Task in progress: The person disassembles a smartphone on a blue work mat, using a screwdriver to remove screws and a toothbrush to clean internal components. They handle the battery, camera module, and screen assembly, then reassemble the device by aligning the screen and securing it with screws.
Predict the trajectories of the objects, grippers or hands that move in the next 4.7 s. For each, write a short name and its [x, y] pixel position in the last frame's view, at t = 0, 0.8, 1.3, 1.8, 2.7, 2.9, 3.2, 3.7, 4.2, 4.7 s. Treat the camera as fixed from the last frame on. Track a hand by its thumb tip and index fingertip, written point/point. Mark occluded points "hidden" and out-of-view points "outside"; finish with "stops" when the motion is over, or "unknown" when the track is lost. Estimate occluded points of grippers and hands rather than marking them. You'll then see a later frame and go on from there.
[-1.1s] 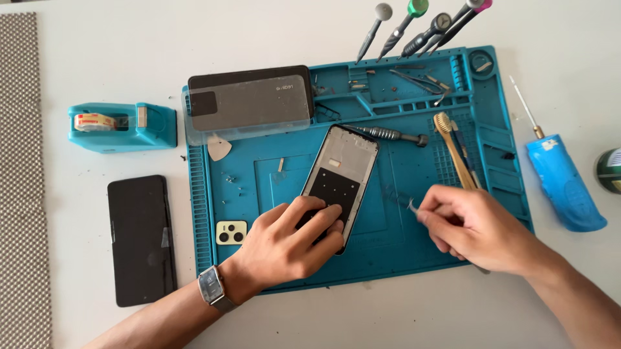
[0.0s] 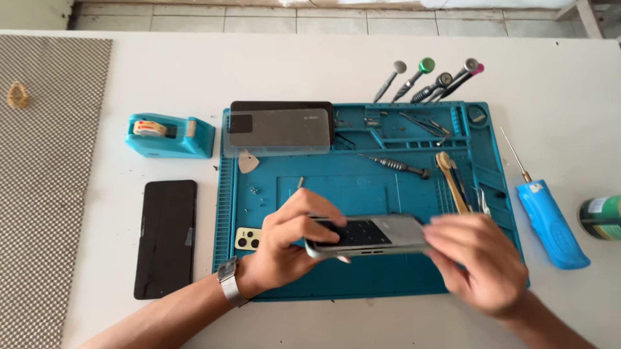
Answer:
green-edged smartphone frame: [367, 236] [367, 257] [325, 230] [322, 242] [336, 262] [332, 263] [330, 265] [346, 263] [330, 232] [327, 238]
left hand: [346, 255]/[330, 235] [332, 293]/[334, 189] [319, 255]/[321, 180] [301, 239]/[334, 190] [330, 257]/[352, 203] [323, 260]/[347, 191] [314, 264]/[353, 198] [342, 280]/[356, 202] [305, 278]/[356, 205] [303, 288]/[348, 202]
right hand: [420, 249]/[430, 230] [421, 285]/[433, 295] [360, 307]/[368, 271] [337, 249]/[334, 253] [353, 230]/[332, 196] [349, 225]/[331, 198] [348, 221]/[336, 211] [367, 210]/[360, 213] [374, 210]/[342, 183] [357, 234]/[336, 204]

